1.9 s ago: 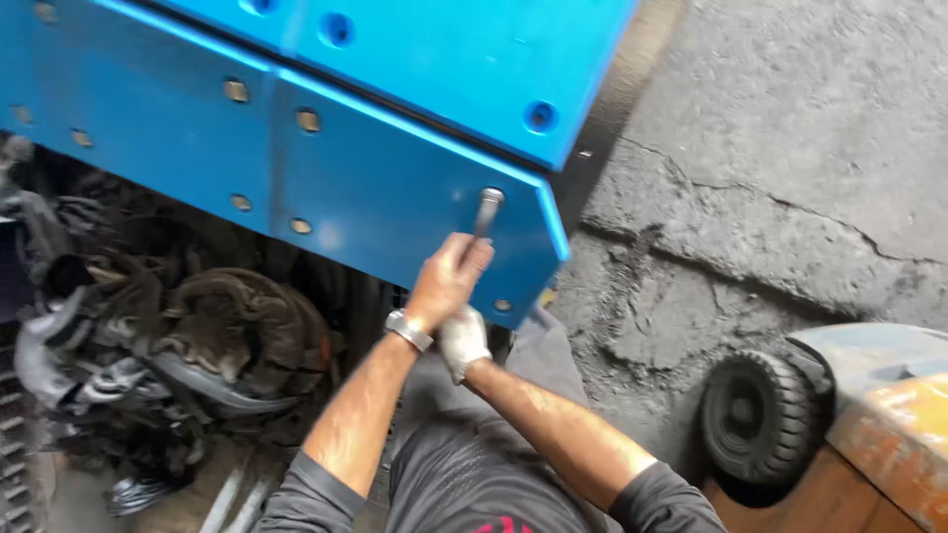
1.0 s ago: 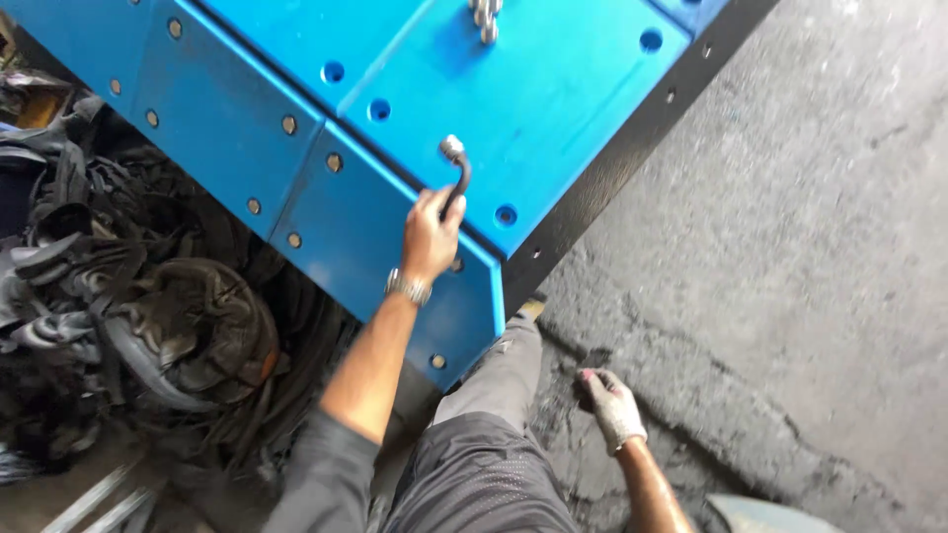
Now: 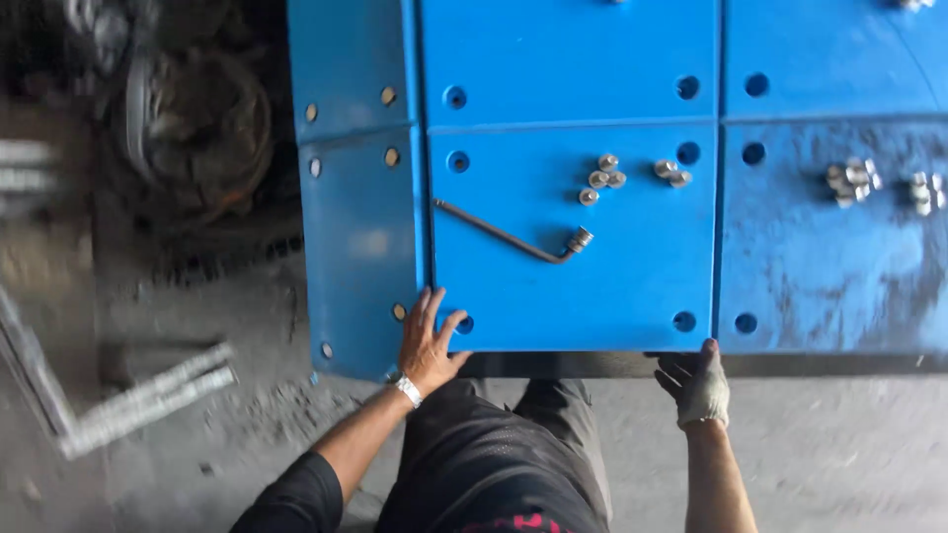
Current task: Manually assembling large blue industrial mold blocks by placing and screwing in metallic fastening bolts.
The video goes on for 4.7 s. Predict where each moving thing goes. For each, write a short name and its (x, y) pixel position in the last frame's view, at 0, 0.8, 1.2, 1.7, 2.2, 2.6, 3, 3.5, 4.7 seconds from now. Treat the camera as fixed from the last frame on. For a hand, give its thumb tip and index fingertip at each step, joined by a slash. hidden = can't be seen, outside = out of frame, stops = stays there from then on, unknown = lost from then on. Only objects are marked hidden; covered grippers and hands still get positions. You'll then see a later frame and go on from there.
blue plastic panel with four holes: (573, 240) (590, 199) (590, 205) (589, 198) (592, 195) (597, 197) (600, 201) (576, 205) (548, 209)
left hand: (467, 355)/(462, 316) (470, 323)/(465, 302) (471, 323)/(466, 302) (469, 324)/(468, 306) (485, 323)/(477, 297) (483, 318)/(479, 297) (483, 317)/(475, 292) (463, 309)/(452, 288) (447, 315)/(437, 294)
right hand: (713, 348)/(685, 350) (689, 310)/(683, 319) (705, 309)/(695, 335) (706, 311)/(699, 327) (710, 307)/(700, 314) (715, 306)/(703, 312) (716, 308)/(700, 316) (678, 324)/(674, 329) (690, 379)/(700, 365)

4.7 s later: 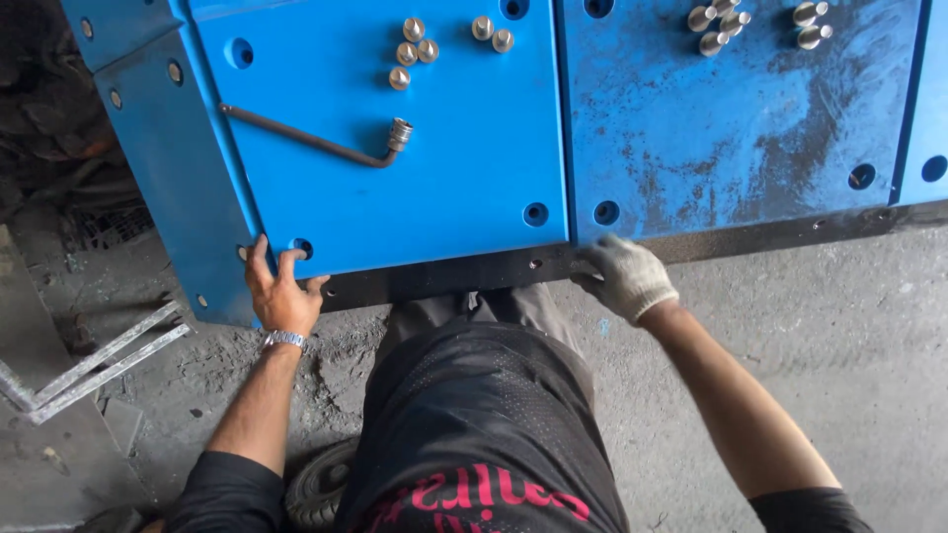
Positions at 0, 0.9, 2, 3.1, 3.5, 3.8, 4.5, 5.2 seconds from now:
blue plastic panel with four holes: (397, 130) (400, 138) (398, 146) (392, 96) stops
steel bolt with washer: (504, 40) (504, 40) (504, 40) (476, 50) (369, 72) (229, 23) (467, 63) (539, 54)
left hand: (325, 277)/(303, 259) (318, 281)/(306, 262) (311, 292)/(304, 268) (443, 106)/(456, 102) (363, 74)/(362, 66) (236, 31)/(215, 13) (461, 70)/(460, 60) (351, 153)/(348, 158)
right hand: (578, 284)/(591, 265) (542, 251)/(533, 215) (540, 243)/(535, 206) (480, 62)/(479, 43) (471, 97)/(470, 81) (500, 84)/(502, 85) (472, 65)/(469, 57) (536, 56)/(536, 60)

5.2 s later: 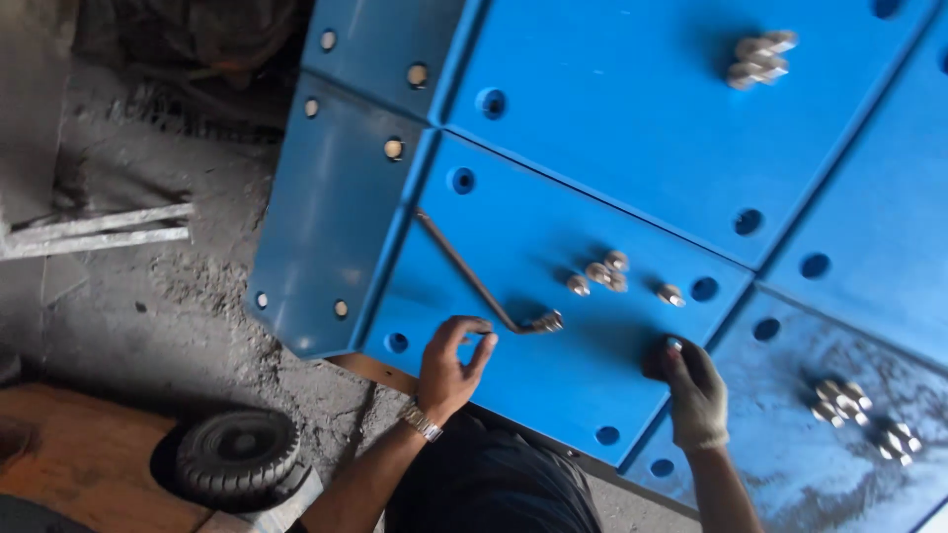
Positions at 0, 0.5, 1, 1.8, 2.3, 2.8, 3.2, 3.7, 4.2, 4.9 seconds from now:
blue plastic panel with four holes: (545, 311) (532, 299) (530, 263) (533, 270) (529, 273) (527, 264) (534, 277) (532, 280) (534, 282) (517, 273)
steel bolt with washer: (673, 346) (595, 358) (523, 368) (366, 290) hidden hidden hidden hidden hidden hidden
left hand: (495, 335)/(486, 328) (393, 350)/(366, 294) (394, 346)/(374, 278) (407, 332)/(388, 274) (403, 333)/(397, 301) (391, 326)/(392, 314) (382, 330)/(393, 318) (369, 333)/(391, 324) (374, 331)/(392, 322) (367, 336)/(376, 322)
right hand: (671, 352)/(664, 340) (686, 339)/(675, 335) (682, 305)/(668, 296) (687, 303)/(675, 299) (675, 299)/(667, 297) (665, 295)/(661, 290) (672, 310)/(670, 305) (670, 307)/(665, 307) (684, 318)/(676, 318) (694, 259)/(719, 265)

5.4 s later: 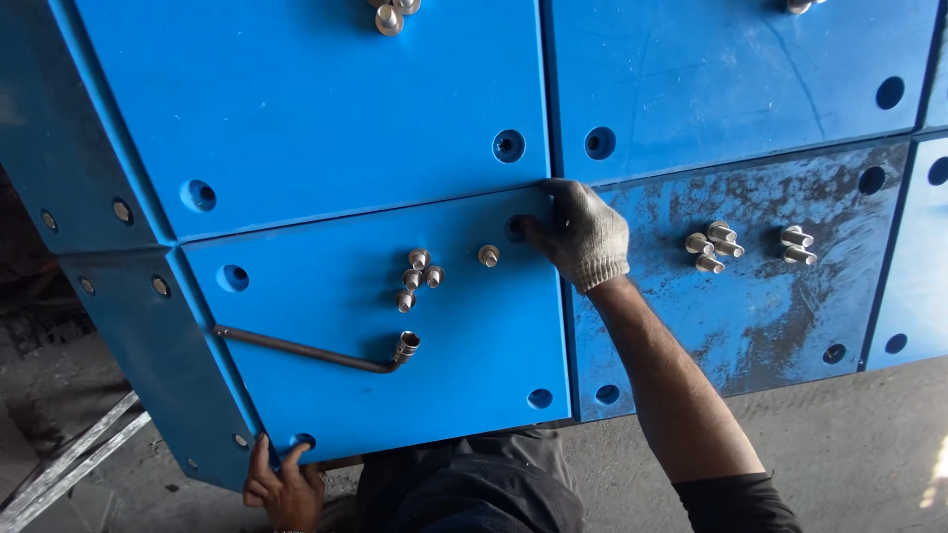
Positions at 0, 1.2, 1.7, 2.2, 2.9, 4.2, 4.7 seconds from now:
blue plastic panel with four holes: (393, 333) (399, 301) (373, 263) (375, 283) (352, 361) stops
left hand: (308, 463)/(302, 447) (308, 428)/(301, 418) (293, 393)/(283, 378) (310, 405)/(278, 382) (371, 403)/(383, 381) (233, 259)/(231, 256) (231, 264)/(227, 258)
right hand: (520, 224)/(548, 187) (520, 202)/(549, 169) unknown

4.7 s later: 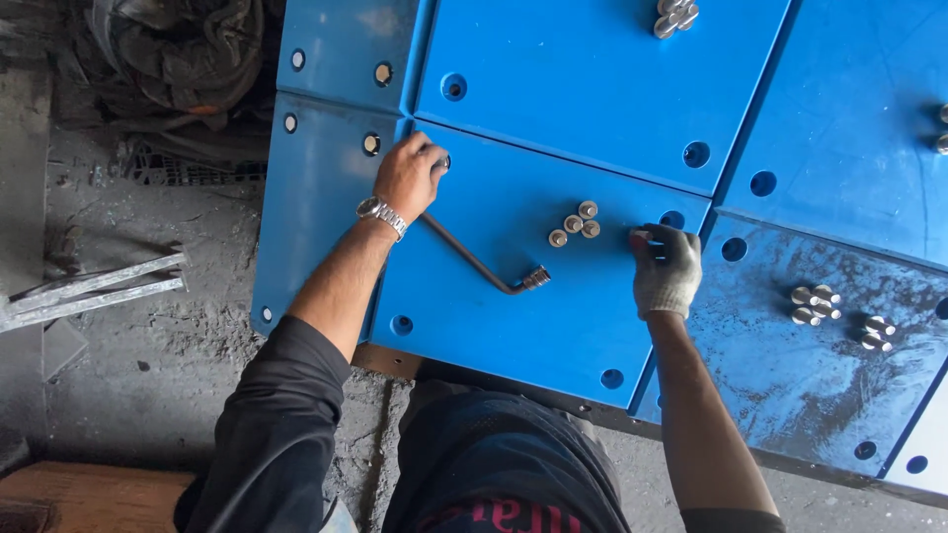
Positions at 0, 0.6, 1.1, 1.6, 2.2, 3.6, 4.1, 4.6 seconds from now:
blue plastic panel with four holes: (533, 272) (533, 272) (520, 272) (522, 270) (511, 268) (506, 270) (499, 266) (499, 266)
steel bolt with washer: (443, 161) (435, 166) (433, 157) (438, 153) (430, 151) (425, 148) (429, 154) (414, 154)
steel bolt with washer: (643, 237) (625, 379) (613, 372) (611, 369) (601, 365) (593, 364) stops
left hand: (440, 167)/(441, 161) (438, 168)/(435, 154) (435, 157)/(430, 142) (440, 154)/(431, 138) (430, 152)/(432, 140) (429, 143)/(428, 128) (425, 149)/(431, 141) (471, 289)/(471, 278)
right hand: (634, 239)/(650, 234) (607, 377)/(623, 369) (604, 368)/(616, 362) (607, 367)/(623, 367) (599, 359)/(613, 373) (594, 359)/(612, 373) (600, 352)/(612, 374) (534, 372)/(533, 373)

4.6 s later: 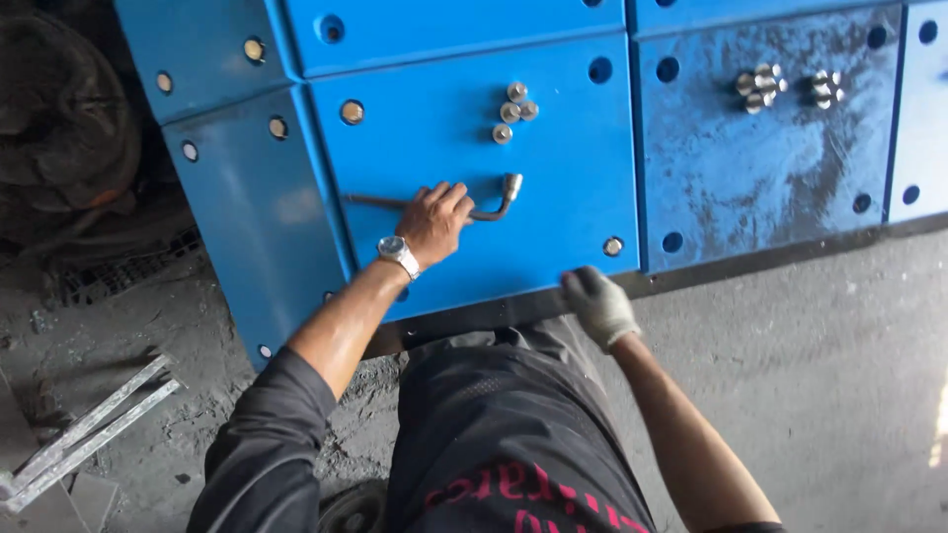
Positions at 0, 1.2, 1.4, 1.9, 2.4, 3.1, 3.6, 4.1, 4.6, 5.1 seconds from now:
L-shaped socket wrench: (438, 209) (650, 167) (683, 185) (691, 230) (614, 295) (656, 191) (654, 289) (636, 162) (648, 279) (627, 307)
steel bolt with washer: (613, 246) (597, 244) (603, 242) (608, 240) (622, 239) (603, 234) (621, 236) (611, 217) (609, 240) (611, 251)
left hand: (469, 227)/(464, 218) (488, 313)/(480, 308) (486, 313)/(479, 308) (506, 318)/(498, 313) (473, 318)/(469, 313) (450, 303)/(437, 282) (410, 314)/(421, 304) (417, 310)/(408, 302) (444, 274)/(431, 275) (491, 166)/(466, 144)
right hand: (564, 277)/(563, 281) (622, 246)/(617, 243) (627, 250)/(630, 244) (614, 260)/(633, 247) (569, 348)/(560, 346) (658, 92)/(638, 94) (643, 332)/(647, 347) (607, 106)/(577, 108) (668, 282)/(671, 297) unknown

